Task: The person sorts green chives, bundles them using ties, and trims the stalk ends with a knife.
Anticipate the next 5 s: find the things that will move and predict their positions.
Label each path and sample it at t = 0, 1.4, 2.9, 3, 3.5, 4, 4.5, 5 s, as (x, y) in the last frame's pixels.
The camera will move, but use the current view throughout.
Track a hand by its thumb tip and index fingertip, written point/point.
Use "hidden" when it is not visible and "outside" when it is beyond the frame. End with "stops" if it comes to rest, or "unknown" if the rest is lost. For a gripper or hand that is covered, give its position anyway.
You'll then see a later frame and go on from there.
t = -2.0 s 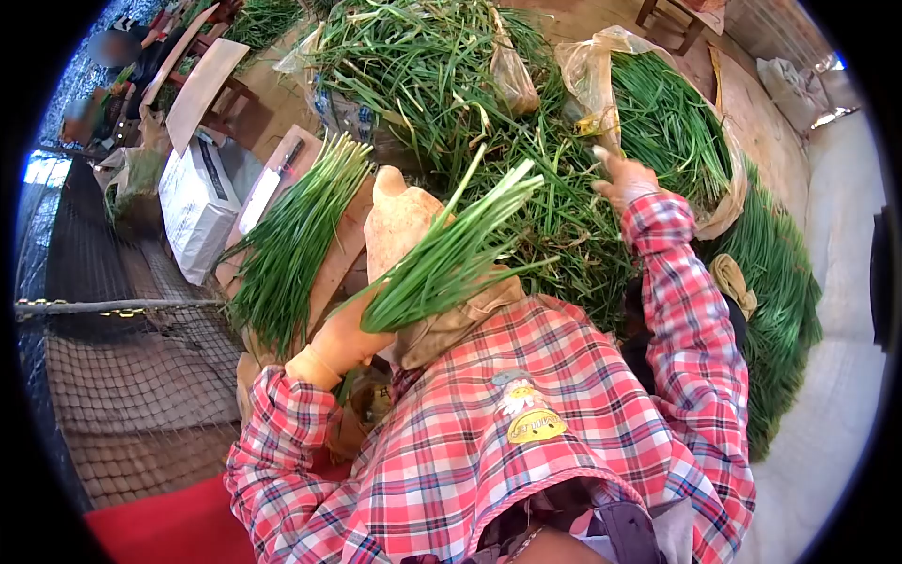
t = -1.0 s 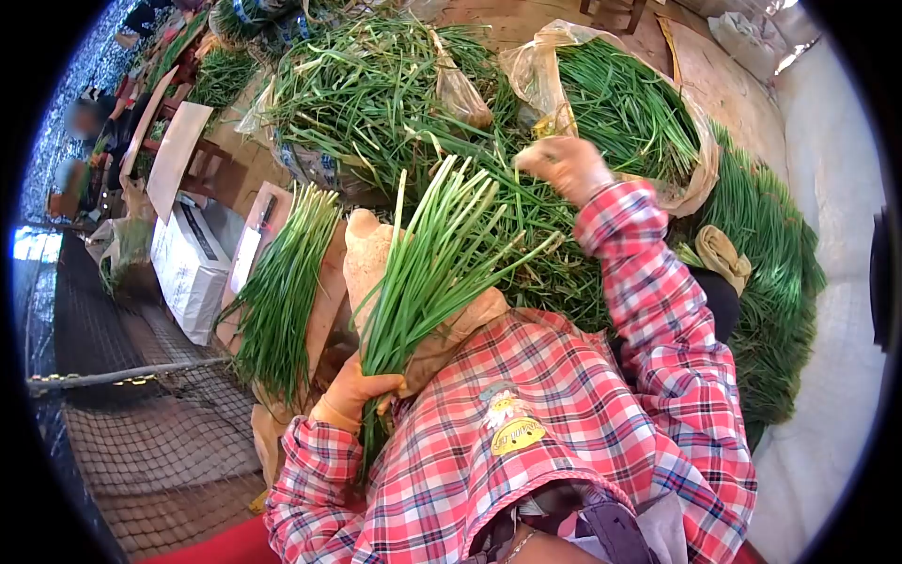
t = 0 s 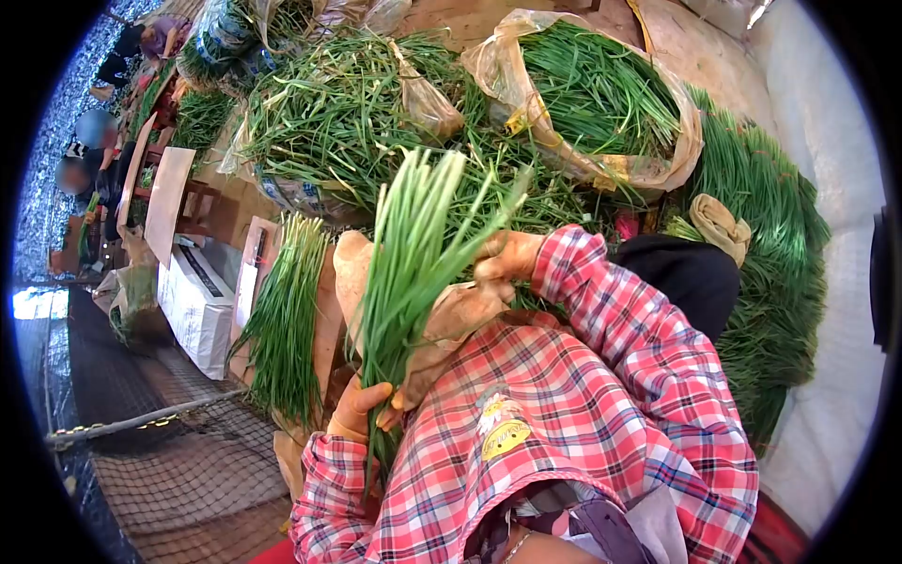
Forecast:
bunch of green chives: (406, 275) (395, 277) (406, 311) (399, 313) (189, 325) (205, 337) (245, 302) (301, 324)
left hand: (386, 387)/(399, 371) (402, 382)/(400, 366) (393, 396)/(379, 348) (385, 398)/(371, 348) (240, 403)/(227, 386) (243, 410)/(233, 393) (256, 396)/(247, 364) (285, 387)/(274, 355)
right hand: (477, 270)/(457, 259) (494, 164)/(487, 160) (446, 225)/(464, 213) (451, 203)/(462, 194) (380, 169)/(393, 165) (299, 243)/(310, 233) (405, 166)/(412, 146) (348, 341)/(346, 333)

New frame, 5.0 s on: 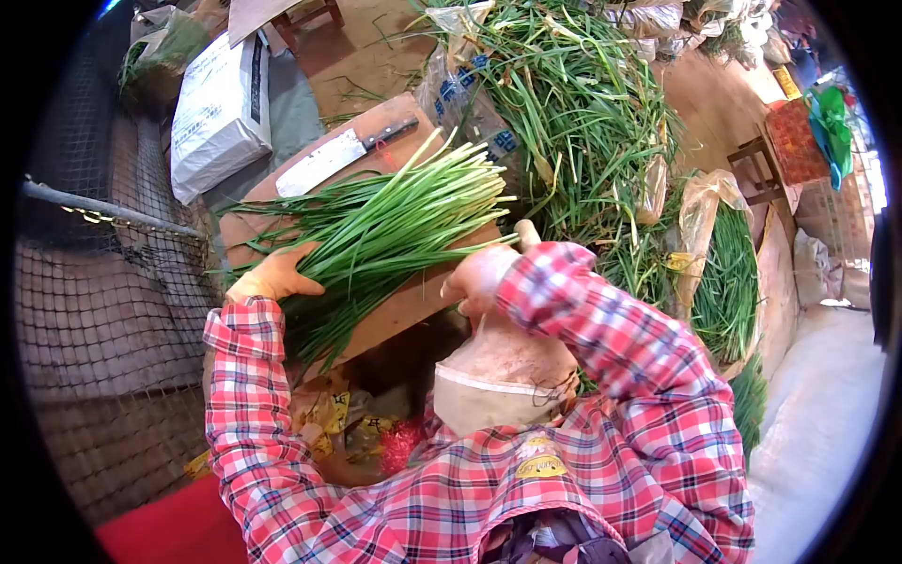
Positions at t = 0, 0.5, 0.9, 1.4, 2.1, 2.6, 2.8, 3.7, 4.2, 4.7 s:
bunch of green chives: (381, 233) (438, 206) (455, 222) hidden hidden hidden hidden hidden hidden hidden
bunch of green chives: hidden hidden hidden hidden (744, 282) (748, 291) (745, 294) (740, 333) (751, 261) (744, 280)
left hand: (313, 288)/(317, 240) (446, 203)/(425, 160) (445, 251)/(456, 172) (666, 301)/(670, 253) (655, 335)/(661, 299) (664, 347)/(670, 311) (679, 341)/(682, 308) (749, 329)/(747, 316) (734, 335)/(738, 307) (697, 342)/(719, 304)
right hand: (468, 311)/(453, 293) (467, 264)/(465, 244) (654, 256)/(654, 225) (735, 315)/(764, 308) (743, 308)/(746, 304) (742, 310)/(727, 308) (741, 314)/(727, 304) (686, 413)/(686, 384) (735, 372)/(752, 324) (740, 383)/(774, 310)

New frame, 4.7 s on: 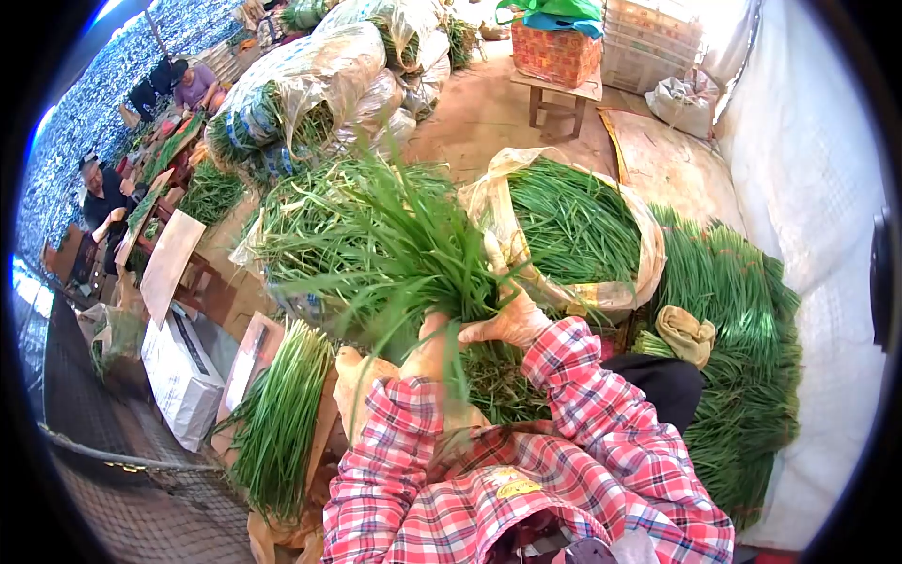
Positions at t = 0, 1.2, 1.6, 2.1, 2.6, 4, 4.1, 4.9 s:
bunch of green chives: (430, 261) (451, 380) (427, 360) (398, 385) (400, 397) (385, 425) (377, 427) (388, 411)
left hand: (487, 324)/(471, 284) (463, 398)/(476, 395) (409, 457)/(413, 421) (362, 461)/(367, 431) (358, 463)/(365, 439) (350, 499)/(358, 462) (346, 502)/(353, 466) (347, 479)/(343, 443)
right hand: (460, 334)/(490, 240) (522, 404)/(509, 399) (463, 349)/(465, 295) (573, 265)/(568, 264) (555, 272)/(551, 273) (533, 280)/(526, 267) (531, 308)/(534, 281) (541, 310)/(547, 299)

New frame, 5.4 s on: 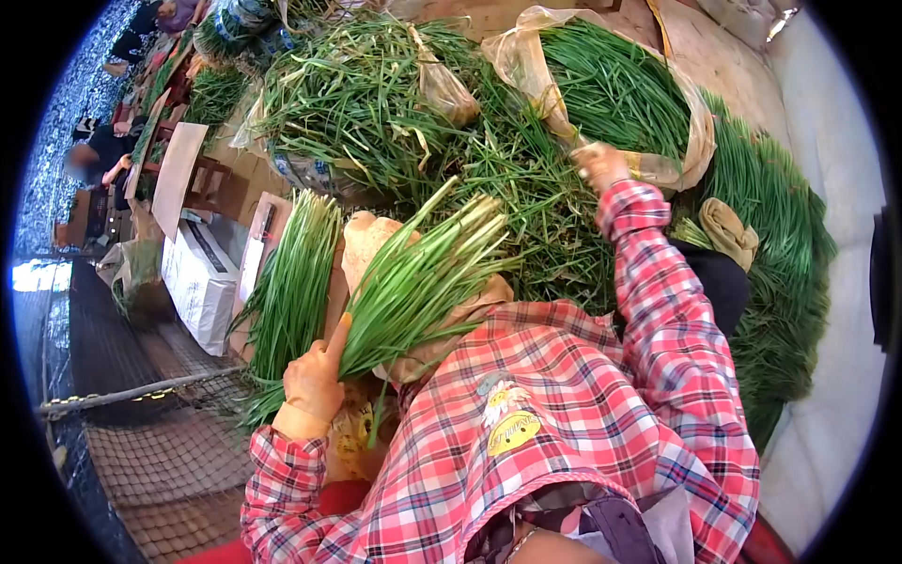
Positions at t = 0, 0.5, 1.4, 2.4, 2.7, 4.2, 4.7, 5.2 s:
bunch of green chives: (406, 289) (405, 292) (405, 295) (396, 291) (408, 282) (394, 304) (400, 307) (415, 296)
left hand: (335, 383)/(343, 314) (345, 386)/(344, 313) (372, 364)/(358, 316) (368, 352)/(353, 317) (368, 349)/(355, 320) (400, 377)/(396, 334) (408, 376)/(395, 320) (392, 372)/(380, 322)
right hand: (578, 151)/(572, 154) (468, 240)/(498, 216) (436, 251)/(435, 255) (454, 232)/(438, 237) (568, 136)/(567, 124) (534, 184)/(522, 189) (415, 282)/(394, 264) (573, 98)/(572, 101)

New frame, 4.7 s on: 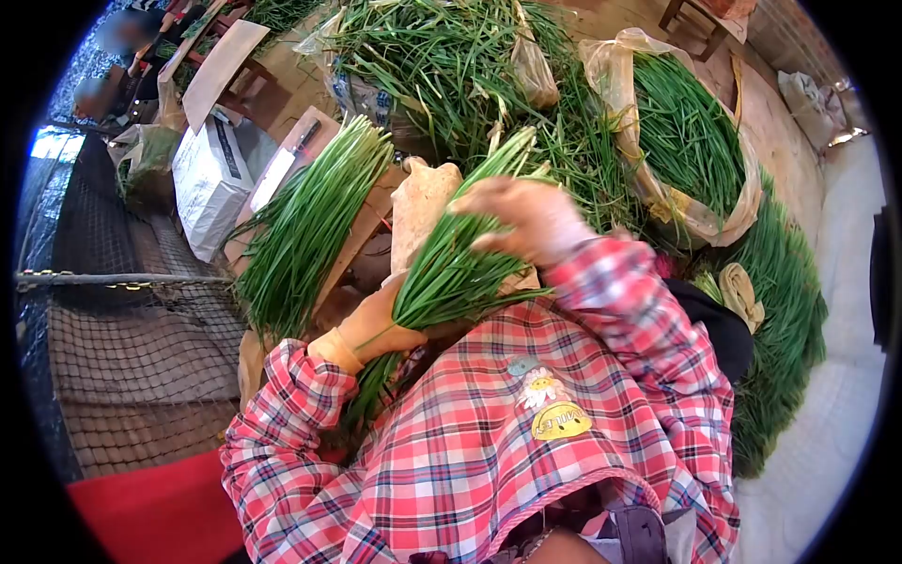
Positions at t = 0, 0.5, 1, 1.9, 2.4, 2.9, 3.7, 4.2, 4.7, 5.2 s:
bunch of green chives: (451, 261) (462, 255) (457, 256) (445, 252) (459, 242) (454, 237) (534, 159) (514, 228) (446, 227) (442, 225)
left hand: (433, 335)/(435, 273) (415, 327)/(415, 271) (428, 323)/(430, 272) (399, 347)/(417, 310) (427, 342)/(439, 315) (416, 317)/(430, 286) (523, 290)/(519, 254) (473, 329)/(480, 320) (421, 326)/(425, 321) (418, 326)/(427, 325)
right hand: (479, 240)/(463, 213) (675, 127)/(670, 129) (509, 225)/(510, 203) (669, 203)/(668, 198) (502, 218)/(502, 228) (621, 239)/(631, 215) (530, 163)/(508, 157) (629, 143)/(601, 138) (644, 181)/(658, 177) (676, 155)/(670, 149)

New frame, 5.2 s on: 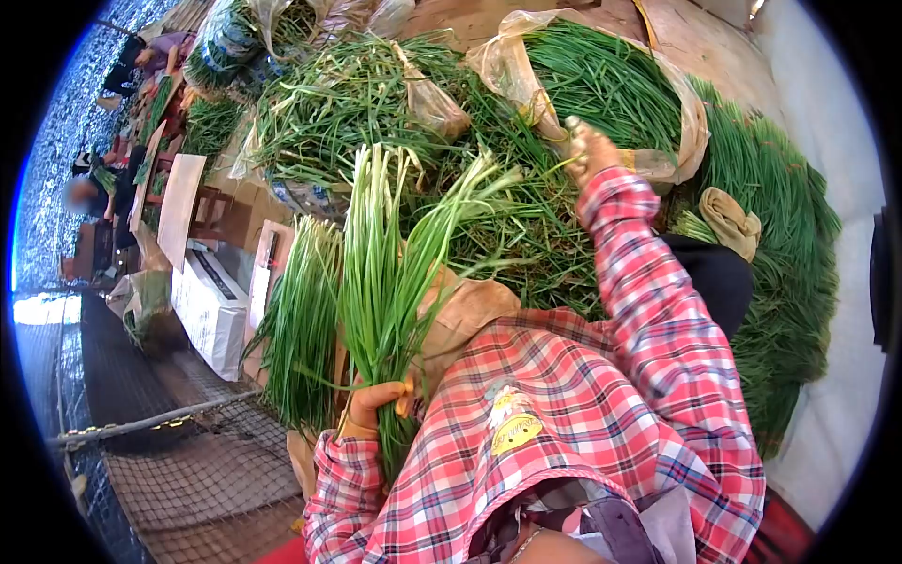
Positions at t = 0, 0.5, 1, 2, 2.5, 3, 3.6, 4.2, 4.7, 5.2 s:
bunch of green chives: (388, 296) (418, 285) (426, 306) (431, 299) (412, 289) (415, 289) (437, 225) (447, 240) (431, 239) (406, 271)
left hand: (398, 386)/(408, 383) (419, 392)/(427, 368) (402, 415)/(419, 394) (407, 409)/(422, 394) (410, 391)/(423, 367) (408, 389)/(417, 358) (446, 316)/(385, 255) (482, 345)/(484, 297) (456, 329)/(447, 296) (388, 352)/(372, 323)
right hand: (581, 124)/(574, 121) (433, 245)/(440, 228) (532, 123)/(538, 115) (561, 91)/(557, 91) (446, 246)/(447, 248) (612, 105)/(606, 100) (463, 224)/(414, 217) (461, 245)/(408, 233) (463, 219)/(460, 220) (469, 220)/(484, 165)

